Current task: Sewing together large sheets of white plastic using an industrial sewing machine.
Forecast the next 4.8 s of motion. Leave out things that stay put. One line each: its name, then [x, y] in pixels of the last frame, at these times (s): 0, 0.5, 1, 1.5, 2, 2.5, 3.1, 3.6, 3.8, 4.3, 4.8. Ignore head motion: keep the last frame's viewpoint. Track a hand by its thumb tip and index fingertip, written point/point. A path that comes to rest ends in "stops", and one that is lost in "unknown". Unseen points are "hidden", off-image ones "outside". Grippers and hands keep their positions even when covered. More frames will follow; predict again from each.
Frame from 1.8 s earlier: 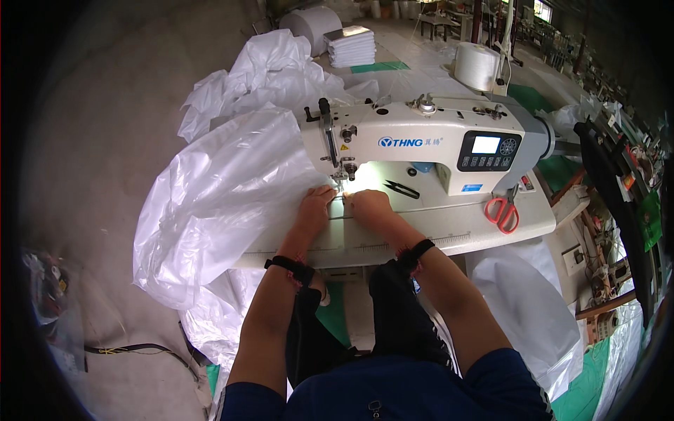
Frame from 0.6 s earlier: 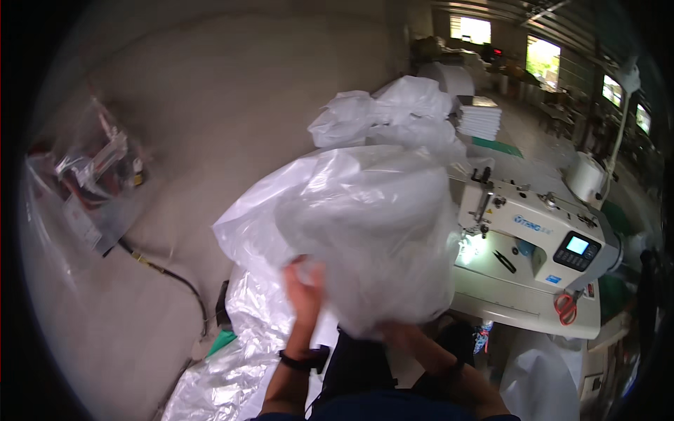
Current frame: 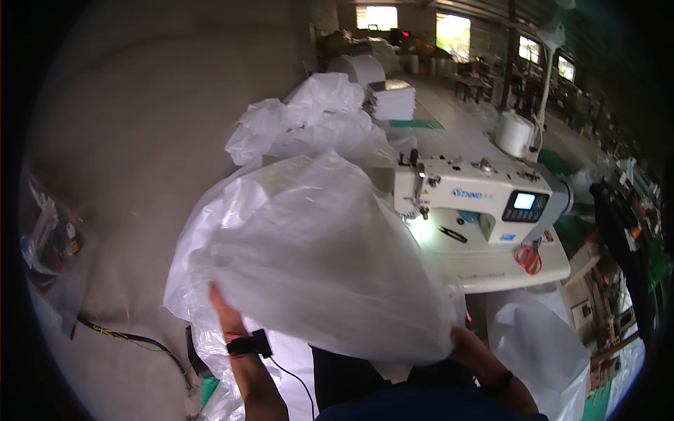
translucent white plastic bag: [311, 258] [276, 281] [278, 281] [288, 289] [291, 290] [290, 291] [290, 274] [289, 259] [296, 271] [303, 288] [309, 299]
left hand: [218, 284]/[222, 273] [162, 323]/[157, 323] [296, 253]/[286, 238] [272, 252]/[261, 239] [332, 247]/[335, 231] [382, 281]/[395, 278] [300, 282]/[294, 266] [310, 244]/[300, 228] [310, 240]/[300, 226] [319, 251]/[311, 244] [410, 346]/[405, 345]
right hand: [451, 327]/[435, 326] [348, 336]/[347, 340] [354, 346]/[356, 341] [376, 363]/[368, 362] [384, 300]/[394, 298] [397, 321]/[402, 301] [397, 270]/[399, 263] [379, 263]/[380, 268] [371, 322]/[360, 325] [407, 329]/[396, 337] [406, 318]/[404, 309]

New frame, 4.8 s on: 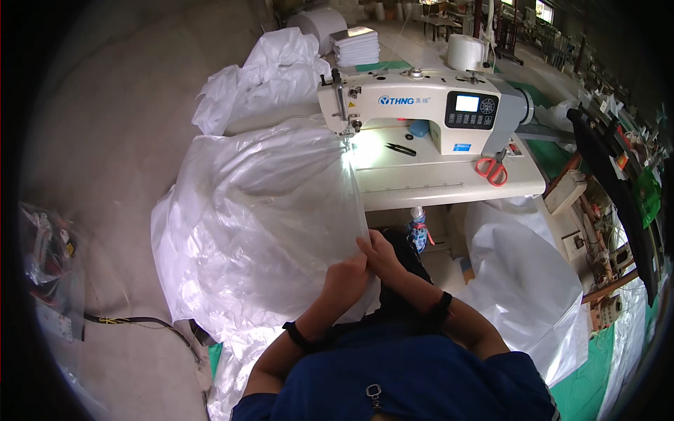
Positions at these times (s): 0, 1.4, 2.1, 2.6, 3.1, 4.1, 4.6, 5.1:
translucent white plastic bag: [263, 226] [259, 200] [257, 204] [262, 202] [261, 198] [258, 184] [253, 179] [237, 189]
left hand: [367, 267]/[363, 266] [308, 297]/[312, 289] [285, 212]/[274, 196] [282, 191]/[279, 183] [356, 218]/[355, 218] [351, 184]/[348, 178] [350, 176]/[349, 168] [327, 162]/[326, 157]
right hand: [363, 239]/[363, 231] [349, 173]/[352, 168] [334, 273]/[329, 276] [351, 213]/[355, 217] [354, 200]/[355, 205] [357, 211]/[357, 207] [403, 159]/[407, 153] [390, 166]/[396, 165]

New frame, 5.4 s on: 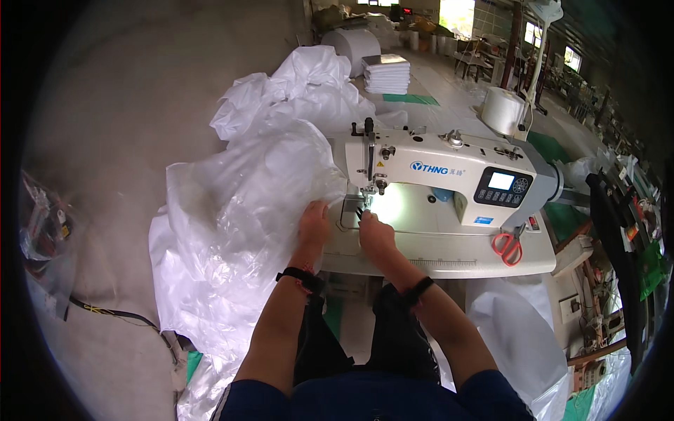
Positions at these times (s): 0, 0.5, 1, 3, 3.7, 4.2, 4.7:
translucent white plastic bag: [242, 226] [228, 232] [171, 290] [204, 187] [242, 120] stops
white plastic sheet with clear liner: hidden hidden hidden [185, 339] [217, 285] [127, 286] [174, 264]
black thread snips: [361, 215] [348, 209] [410, 230] stops
left hand: [323, 208]/[323, 205] [307, 210]/[308, 207] [289, 236]/[295, 229] [201, 393]/[192, 389] [84, 347]/[82, 339] [303, 269]/[302, 263] [199, 307]/[188, 306]
right hand: [360, 226]/[366, 220] [355, 224]/[357, 216] [342, 277]/[336, 252] [269, 63]/[272, 54] [259, 379]/[250, 380] [299, 311]/[297, 288] [296, 293]/[288, 275]

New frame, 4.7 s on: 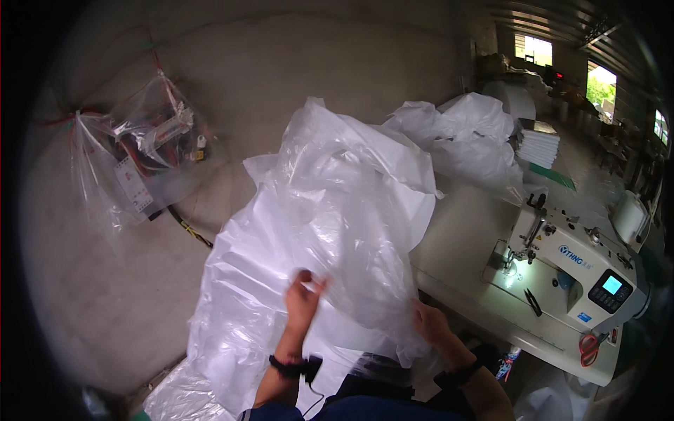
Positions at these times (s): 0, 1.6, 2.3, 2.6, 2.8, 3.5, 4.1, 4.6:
white plastic sheet with clear liner: [316, 242] [382, 249] [347, 266] [384, 277] [384, 282] [394, 266] [377, 278] [391, 267]
left hand: [324, 289]/[311, 283] [354, 241]/[354, 236] [376, 239]/[373, 227] [472, 297]/[481, 281] [460, 302]/[473, 287] [443, 194]/[443, 198] [466, 268]/[473, 256] [490, 289]/[493, 264]
right hand: [410, 316]/[412, 298] [373, 336]/[369, 334] [427, 333]/[418, 335] [450, 328]/[450, 321] [447, 335]/[448, 326] [407, 338]/[414, 323] [378, 396]/[375, 394] [407, 325]/[403, 333]

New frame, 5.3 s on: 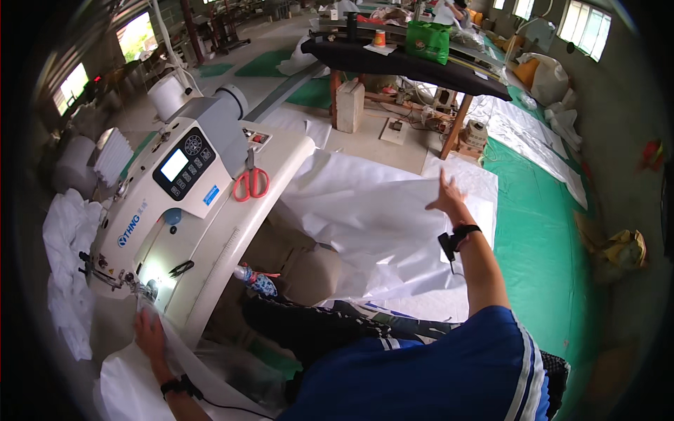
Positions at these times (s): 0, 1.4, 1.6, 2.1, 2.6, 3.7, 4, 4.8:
white plastic sheet with clear liner: [158, 384] outside outside hidden hidden [174, 417] [189, 420] outside
white plastic sheet: [369, 226] [67, 320] [92, 341] [131, 353] [176, 389] [116, 368] stops
left hand: [154, 319]/[142, 310] outside outside outside/[133, 419] [90, 365]/[86, 357] [159, 312]/[148, 306] [186, 329]/[172, 319] [168, 312]/[159, 308]

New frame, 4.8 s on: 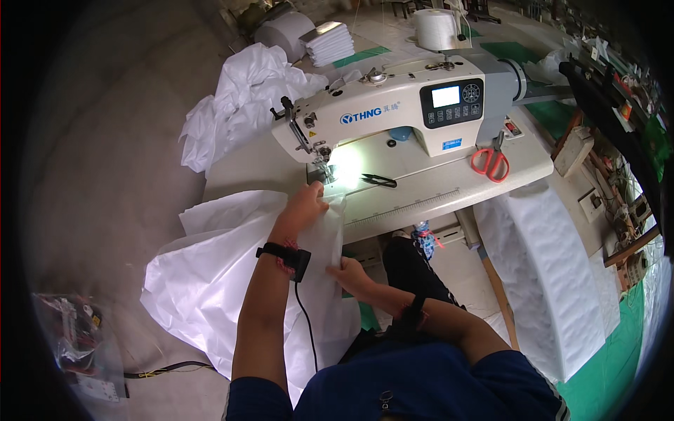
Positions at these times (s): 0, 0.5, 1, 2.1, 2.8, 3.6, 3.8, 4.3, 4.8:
white plastic sheet with clear liner: [247, 295] [247, 288] [238, 296] [239, 289] [244, 280] stops
left hand: [326, 202]/[319, 192] [323, 201]/[318, 194] [311, 193]/[310, 191] [318, 179]/[316, 178] [334, 181]/[329, 184] [330, 193]/[331, 181] [331, 189]/[330, 182] [339, 199]/[338, 192] [333, 193]/[332, 186]
right hand: [328, 269]/[326, 270] [338, 196]/[341, 200] [319, 202]/[323, 171] [327, 272]/[320, 272] [336, 201]/[340, 193] [332, 205]/[334, 199] [333, 203]/[335, 195] [363, 206]/[362, 196] [342, 157]/[341, 152]

